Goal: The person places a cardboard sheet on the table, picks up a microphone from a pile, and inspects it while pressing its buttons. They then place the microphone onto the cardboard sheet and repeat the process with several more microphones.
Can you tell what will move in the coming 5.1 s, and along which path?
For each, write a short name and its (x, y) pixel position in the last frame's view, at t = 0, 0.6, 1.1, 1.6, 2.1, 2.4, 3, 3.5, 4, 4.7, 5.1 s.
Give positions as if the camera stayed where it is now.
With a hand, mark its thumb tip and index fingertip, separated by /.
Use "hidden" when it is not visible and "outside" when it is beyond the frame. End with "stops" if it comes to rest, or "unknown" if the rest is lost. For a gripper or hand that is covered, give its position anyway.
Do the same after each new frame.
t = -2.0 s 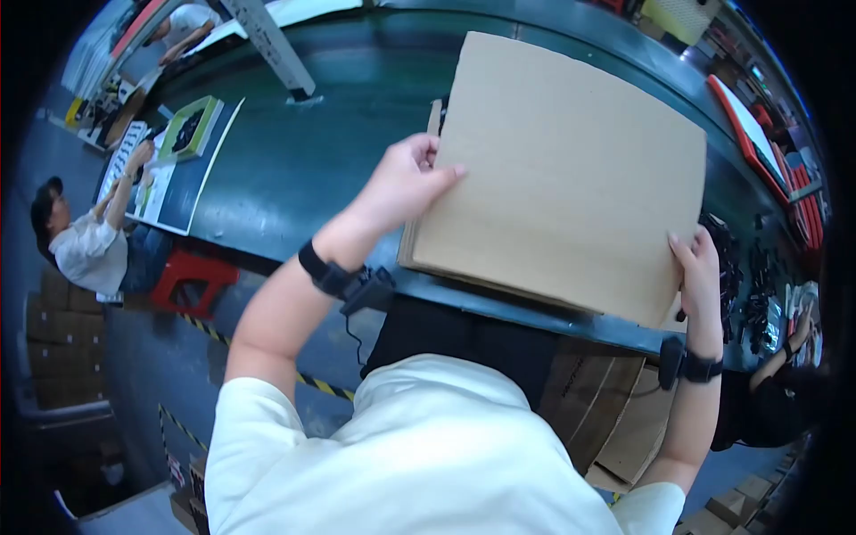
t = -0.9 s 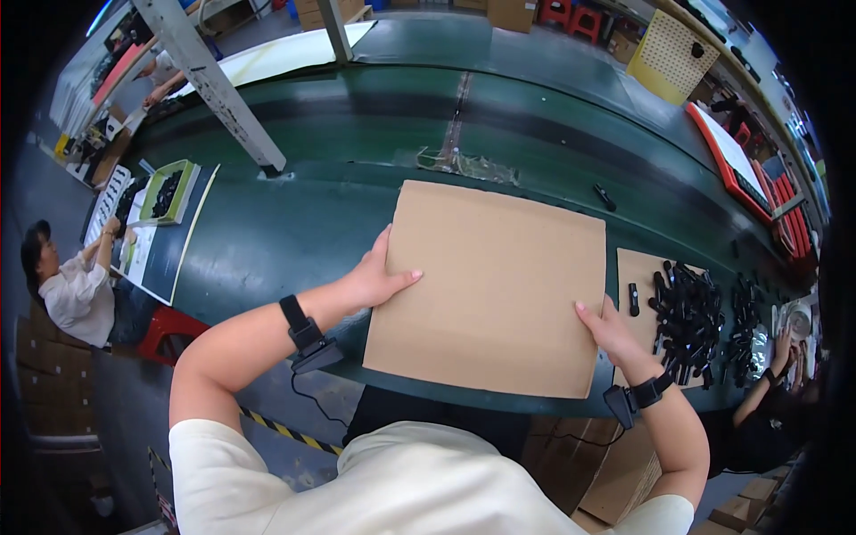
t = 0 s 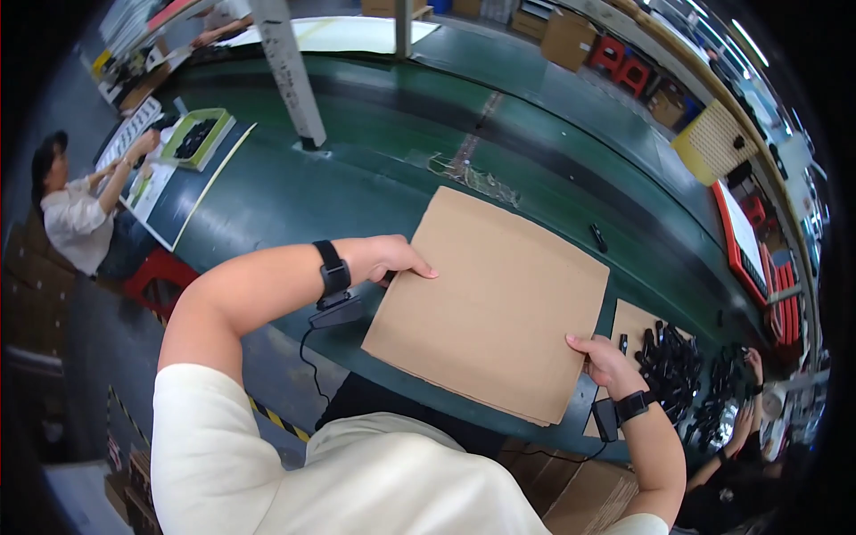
flat cardboard sheet: (490, 305) (489, 298) (387, 271) (307, 236) (294, 219) (295, 221) (287, 221) (291, 223) (280, 220) (263, 207) (306, 235)
stack of cardboard sheets with rows of microphones: (488, 310) (481, 313) (376, 283) (298, 239) (288, 217) (289, 218) (286, 219) (288, 220) (276, 210) stops
left hand: (440, 275)/(427, 269) (433, 267)/(423, 261) (315, 236)/(313, 234) (239, 209)/(243, 209) (230, 192)/(235, 192) (230, 192)/(235, 190) (224, 181)/(221, 183) (233, 184)/(230, 192) (224, 184)/(224, 190) (195, 177)/(194, 177) (197, 228)/(196, 204)
right hand: (566, 339)/(562, 334) (573, 333)/(564, 329) (465, 295)/(461, 295) (357, 249)/(359, 254) (333, 227)/(338, 234) (334, 230)/(340, 236) (346, 241)/(369, 225) (327, 248)/(339, 235) (322, 247)/(337, 232) (307, 240)/(335, 206) (403, 289)/(429, 229)

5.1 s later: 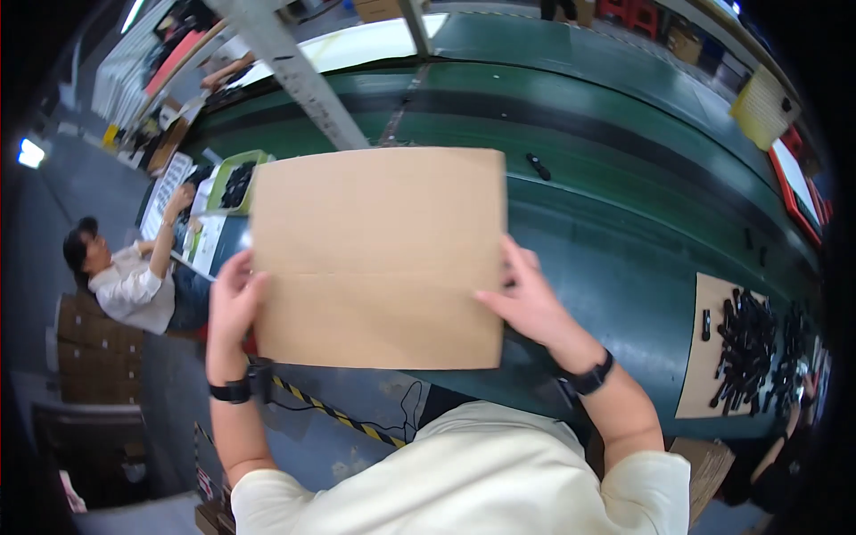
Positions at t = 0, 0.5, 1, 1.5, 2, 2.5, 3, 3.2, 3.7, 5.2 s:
flat cardboard sheet: (377, 259) (578, 306) (576, 309) (573, 301) stops
small black microphone: hidden hidden (258, 240) (258, 240) (269, 238) (275, 231) stops
left hand: (265, 275)/(258, 251) (512, 307)/(492, 262) (487, 302)/(478, 271) (246, 262)/(242, 264) (273, 244)/(264, 244) (282, 233)/(273, 238) (274, 225)/(272, 232) (262, 221)/(260, 230) (471, 164)/(468, 164) (493, 135)/(489, 130)
right hand: (484, 296)/(498, 232) (640, 358)/(674, 319) (642, 353)/(663, 320) (654, 352)/(667, 316) (652, 352)/(668, 316) (653, 352)/(667, 318) (658, 361)/(670, 318) (657, 363)/(669, 319) (646, 358)/(662, 321) (716, 297)/(720, 287)

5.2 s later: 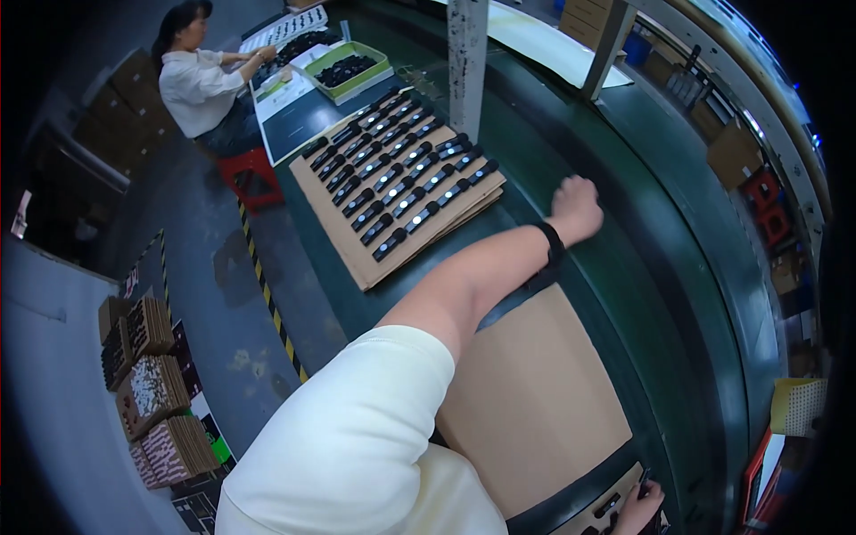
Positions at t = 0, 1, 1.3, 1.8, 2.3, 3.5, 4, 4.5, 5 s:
small black microphone: hidden (496, 316) (472, 281) (453, 286) (427, 286) (465, 278) (456, 276) (478, 332) (517, 409)
left hand: (589, 206)/(589, 200) (329, 244)/(338, 234) (311, 189)/(321, 182) (317, 177)/(317, 174) (310, 179)/(311, 175) (310, 129)/(324, 143) (312, 131)/(323, 145) (288, 165)/(303, 160) (523, 421)/(536, 412)
right hand: (639, 488)/(648, 484) (416, 330)/(419, 331) (400, 276)/(404, 285) (393, 272)/(397, 284) (382, 273)/(389, 285) (413, 262)/(415, 250) (411, 258)/(410, 250) (452, 338)/(460, 329) (526, 463)/(541, 453)

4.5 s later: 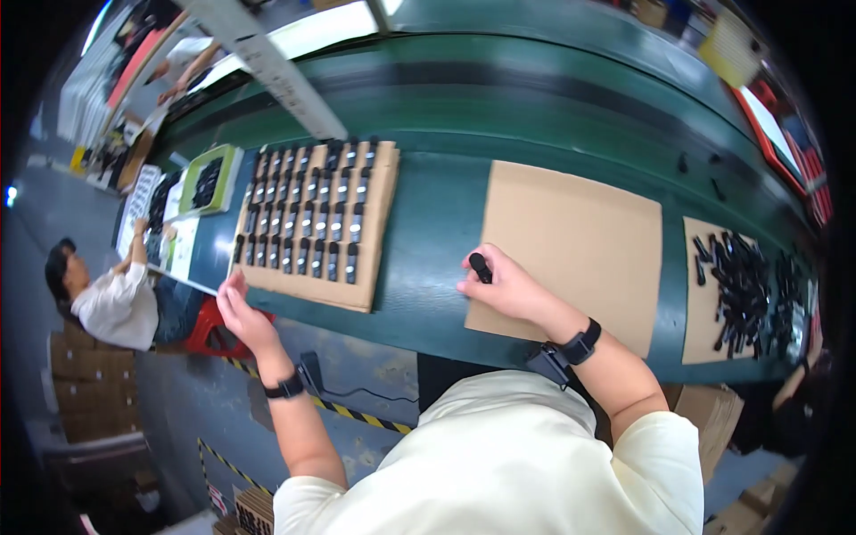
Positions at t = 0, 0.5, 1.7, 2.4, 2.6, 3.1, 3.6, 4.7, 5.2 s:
small black microphone: (481, 269) (635, 294) (576, 227) (575, 231) (575, 235) (572, 237) (577, 235) (554, 207) (508, 178)
left hand: (229, 290)/(236, 276) (572, 273)/(573, 258) (570, 247)/(569, 230) (563, 256)/(565, 232) (562, 259)/(565, 236) (563, 262)/(567, 237) (561, 257)/(565, 238) (556, 237)/(543, 210) (547, 264)/(531, 228)
right hand: (463, 281)/(463, 270) (610, 303)/(611, 285) (585, 244)/(584, 234) (574, 256)/(577, 233) (571, 257)/(575, 235) (572, 260)/(575, 238) (576, 259)/(579, 238) (573, 222)/(567, 204) (520, 174)/(517, 166)

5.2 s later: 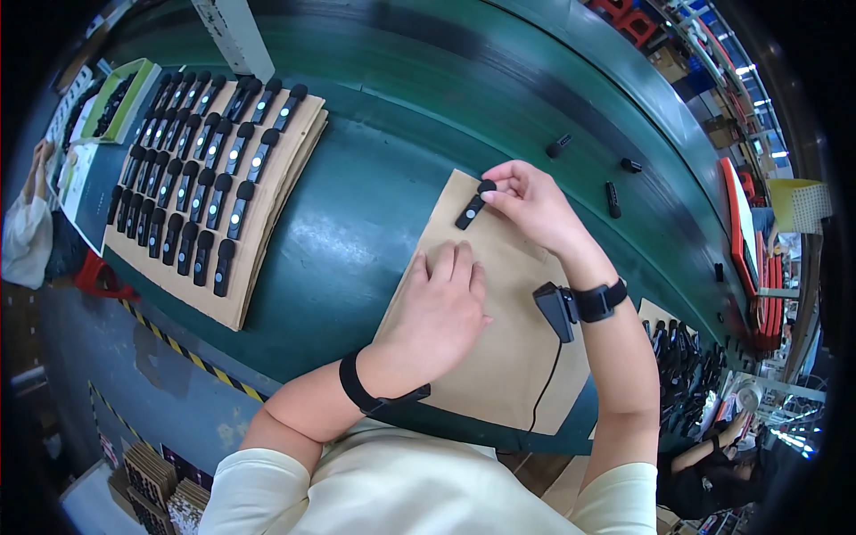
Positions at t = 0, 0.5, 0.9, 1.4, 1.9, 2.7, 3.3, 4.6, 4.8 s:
small black microphone: (559, 144) (559, 144) (535, 131) (523, 198) (491, 312) (502, 305) (490, 234) (490, 213) (490, 213)
small black microphone: (613, 199) (613, 199) (613, 199) (613, 199) (613, 199) (613, 199) (613, 199) (492, 123) (508, 200)
left hand: (481, 316)/(476, 267) (482, 320)/(475, 267) (484, 314)/(475, 272) (496, 325)/(507, 280) (486, 323)/(505, 296) (481, 309)/(491, 291) (459, 304)/(453, 283) (464, 296)/(458, 277) (482, 287)/(477, 264)
right hand: (487, 193)/(486, 180) (474, 189)/(474, 177) (538, 135)/(539, 117) (538, 210)/(541, 187) (509, 330)/(528, 303) (512, 319)/(525, 297) (493, 261)/(492, 243) (508, 139)/(504, 123) (530, 225)/(533, 204)

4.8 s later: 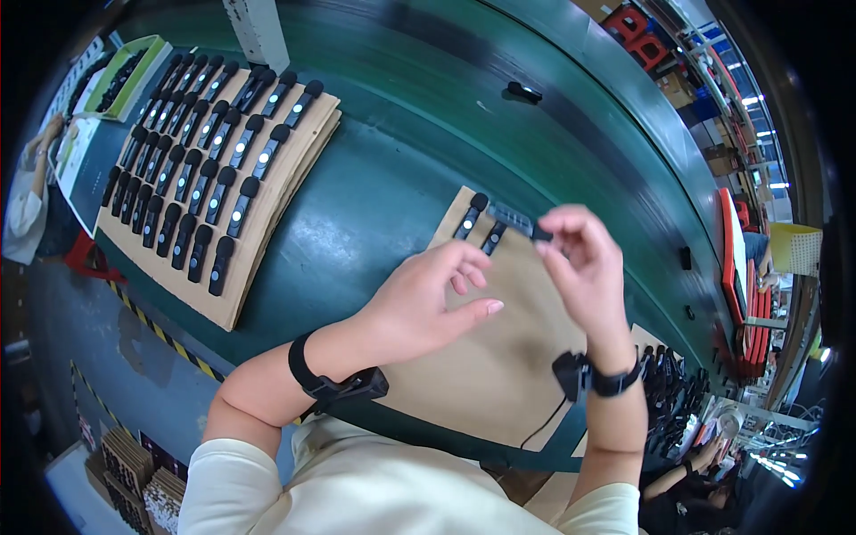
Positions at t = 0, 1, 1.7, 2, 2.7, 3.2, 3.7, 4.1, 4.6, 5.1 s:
small black microphone: (519, 222) (516, 319) (523, 257) (516, 244) stops
small black microphone: (523, 92) (523, 92) (523, 92) (523, 92) (523, 92) (430, 36) (420, 31) (567, 217) (541, 422) (534, 442)
small black microphone: (685, 258) (685, 258) (685, 258) (685, 258) (685, 258) (684, 215) (685, 201) (680, 331) (526, 418) (524, 430)
left hand: (484, 306)/(481, 282) (488, 328)/(501, 305) (468, 328)/(472, 304) (462, 332)/(465, 307) (447, 111)/(440, 104) (409, 42)/(402, 17) (395, 39)/(390, 29) (485, 211)/(500, 187) (494, 414)/(520, 394) (499, 433)/(519, 415)
right hand: (537, 247)/(542, 227) (522, 308)/(524, 288) (534, 246)/(538, 232) (524, 234)/(527, 223) (643, 231)/(653, 221) (659, 225)/(672, 212) (651, 218)/(653, 211) (659, 325)/(648, 304) (508, 416)/(536, 396) (505, 432)/(531, 418)

